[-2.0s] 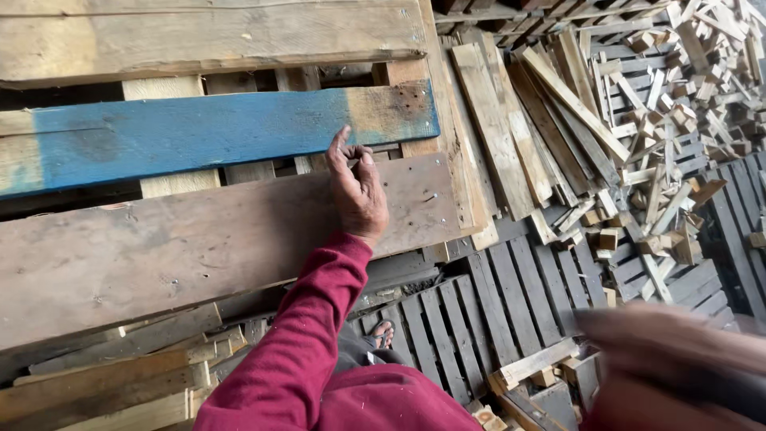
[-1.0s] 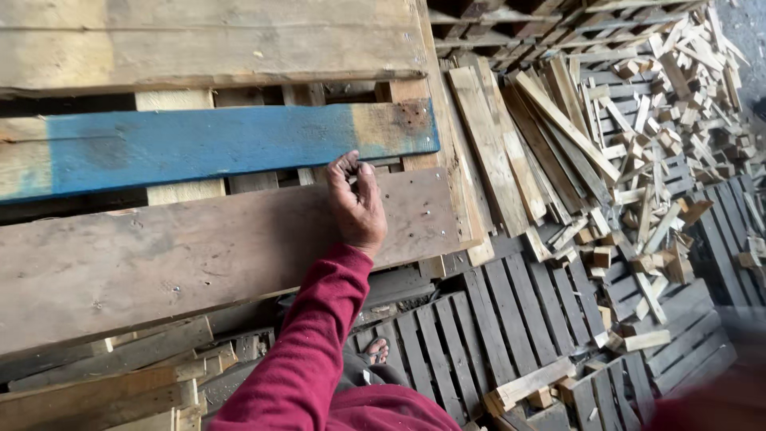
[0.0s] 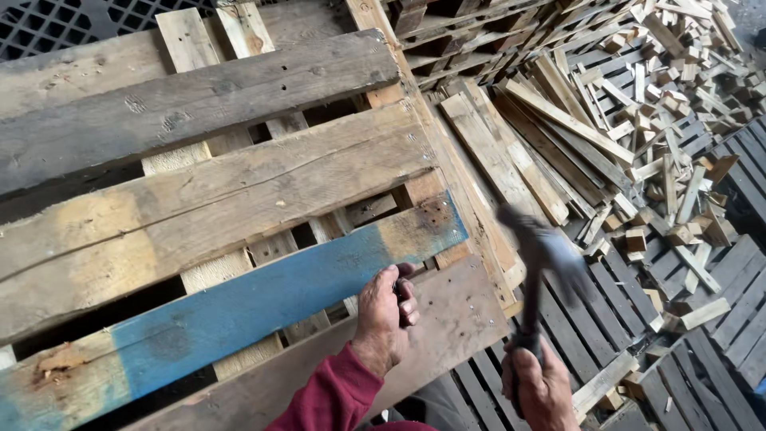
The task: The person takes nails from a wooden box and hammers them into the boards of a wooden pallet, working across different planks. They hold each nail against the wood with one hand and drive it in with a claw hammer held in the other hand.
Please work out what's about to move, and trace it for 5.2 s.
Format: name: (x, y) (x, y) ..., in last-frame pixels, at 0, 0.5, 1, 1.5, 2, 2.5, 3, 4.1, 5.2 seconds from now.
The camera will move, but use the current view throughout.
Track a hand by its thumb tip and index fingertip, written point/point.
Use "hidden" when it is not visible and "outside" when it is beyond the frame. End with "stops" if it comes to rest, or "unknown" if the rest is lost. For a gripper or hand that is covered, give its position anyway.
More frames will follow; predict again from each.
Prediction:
claw hammer with black grip: (533, 299) (523, 185) (486, 190) (494, 107) (437, 130) (451, 103) (464, 78) (454, 73) (440, 85)
handful of dark nails: (399, 287) (362, 254) (382, 198) (349, 69) (339, 60) (344, 55) (325, 91) (327, 100) (324, 44)
left hand: (391, 267)/(407, 267) (352, 224)/(366, 223) (374, 169)/(380, 170) (344, 48)/(353, 52) (372, 62)/(370, 58) (378, 63)/(377, 54) (329, 81)/(329, 97) (326, 78)/(332, 87) (361, 47)/(359, 38)
right hand: (518, 350)/(507, 354) (511, 233)/(500, 244) (495, 231)/(488, 238) (477, 151)/(466, 161) (452, 167)/(451, 180) (478, 139)/(473, 153) (496, 117)/(492, 138) (470, 111)/(462, 126) (444, 130)/(441, 139)

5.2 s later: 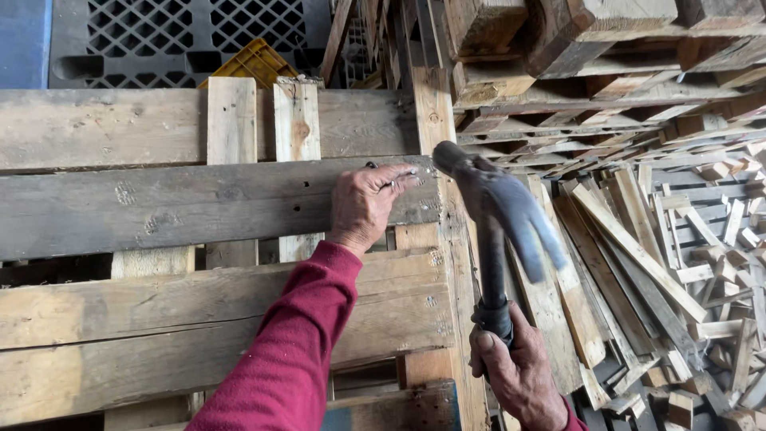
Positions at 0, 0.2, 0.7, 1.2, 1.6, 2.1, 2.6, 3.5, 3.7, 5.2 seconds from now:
claw hammer with black grip: (492, 257) (475, 242) (489, 229) (655, 230) (401, 320) (455, 287) (465, 267) (485, 220) (643, 178) (95, 271)
handful of dark nails: (372, 168) (376, 163) (328, 154) (309, 137) (252, 156) (246, 151) (314, 135) hidden hidden outside
left hand: (412, 181)/(413, 171) (414, 176)/(414, 170) (336, 147)/(342, 139) (311, 131)/(322, 130) (264, 145)/(274, 149) (253, 141)/(259, 144) (323, 130)/(324, 129) (323, 129)/(319, 132) (312, 114)/(317, 132) outside
right hand: (479, 323)/(474, 317) (490, 309)/(490, 310) (513, 269)/(505, 273) (584, 296)/(566, 285) (454, 364)/(472, 332) (488, 338)/(500, 324) (716, 321)/(646, 306) (505, 252)/(506, 277) (601, 283)/(567, 283) (92, 358)/(132, 347)

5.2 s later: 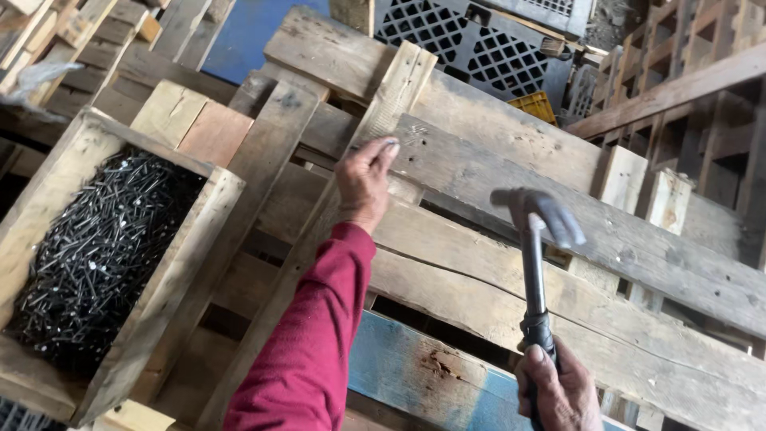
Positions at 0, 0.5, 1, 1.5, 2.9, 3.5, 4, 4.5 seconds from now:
claw hammer with black grip: (534, 275) (624, 173) (621, 139) (588, 130) (492, 244) (490, 250) (483, 253) (544, 196)
handful of dark nails: (357, 150) (360, 148) (324, 158) (322, 166) (342, 191) (381, 144) (378, 145) (368, 134)
left hand: (393, 145)/(392, 135) (376, 152)/(369, 130) (348, 154)/(338, 148) (346, 155)/(334, 151) (341, 167)/(355, 167) (409, 147)/(406, 129) (415, 148)/(415, 139) (402, 140)/(396, 120)
right hand: (532, 342)/(523, 340) (574, 282)/(539, 273) (583, 240)/(550, 259) (584, 229)/(548, 243) (492, 302)/(484, 315) (489, 305)/(491, 315) (484, 306)/(486, 320) (536, 270)/(520, 270)

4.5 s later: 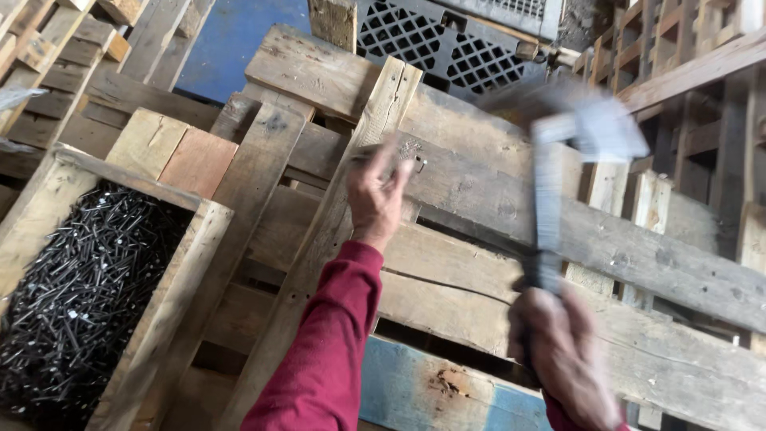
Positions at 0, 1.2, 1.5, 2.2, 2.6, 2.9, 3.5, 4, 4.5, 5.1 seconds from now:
claw hammer with black grip: (547, 215) (513, 208) (505, 206) (503, 310) (472, 281) (441, 264) (452, 359) (465, 370) (454, 376) (455, 352)
handful of dark nails: (364, 158) (320, 181) (344, 165) (332, 218) (337, 217) (337, 216) hidden hidden hidden hidden
left hand: (399, 163)/(391, 142) (351, 158)/(349, 154) (361, 150)/(359, 145) (359, 213)/(357, 207) (367, 216)/(370, 205) (369, 216)/(372, 206) (350, 231)/(348, 208) (344, 227)/(350, 204) (329, 231)/(336, 219) (351, 217)/(360, 201)
right hand: (545, 290)/(528, 289) (757, 292)/(681, 266) (525, 283)/(518, 292) (496, 378)/(490, 360) (480, 365)/(470, 354) (465, 325)/(464, 335) (457, 421)/(460, 418) outside outside outside

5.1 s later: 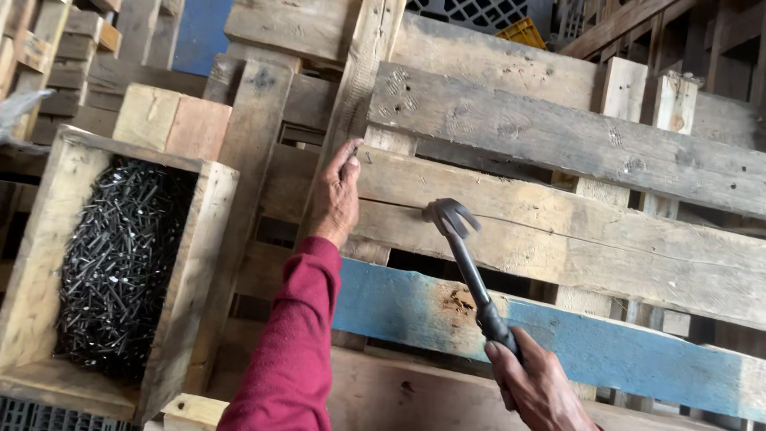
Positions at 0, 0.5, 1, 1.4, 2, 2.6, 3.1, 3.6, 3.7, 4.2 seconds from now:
claw hammer with black grip: (473, 281) (484, 317) (475, 270) (648, 246) (676, 198) (419, 192) (475, 218) (433, 244) (422, 255) (413, 267)
left hand: (352, 159)/(360, 143) (350, 159)/(360, 143) (352, 148)/(364, 138) (357, 143)/(367, 131) (356, 142)/(365, 128) (336, 145)/(316, 123) (204, 182)/(195, 176) (148, 184)/(131, 197) (146, 182)/(123, 199) (74, 254)/(70, 246)
right hand: (498, 354)/(502, 359) (550, 329)/(551, 297) (498, 320)/(508, 318) (554, 290)/(532, 245) (522, 218)/(501, 223) (471, 222)/(456, 233) (476, 257)/(484, 252) (438, 289)/(458, 265) (436, 297)/(455, 268) (445, 321)/(462, 286)

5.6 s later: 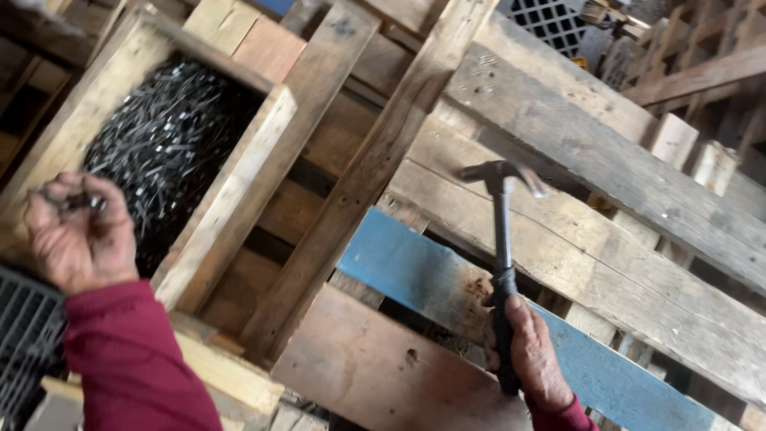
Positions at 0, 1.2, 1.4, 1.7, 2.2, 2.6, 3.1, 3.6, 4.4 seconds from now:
claw hammer with black grip: (503, 245) (508, 265) (508, 270) (527, 242) (521, 241) (511, 262) (535, 247) (478, 226) outside
handful of dark nails: (78, 201) (373, 170) (374, 174) (374, 169) (356, 161) hidden hidden hidden hidden
left hand: (25, 184)/(46, 202) (405, 165)/(403, 163) (407, 170)/(405, 162) (410, 172)/(410, 165) (395, 169)/(393, 157) (394, 178)/(384, 176) (395, 167)/(376, 189) stops
right hand: (510, 296)/(484, 305) (517, 323)/(519, 332) (513, 315)/(519, 321) (530, 308)/(518, 304) (528, 311)/(521, 312) (521, 310)/(524, 324) (555, 327)/(539, 312) (514, 281)/(511, 274) (715, 308)/(638, 281)

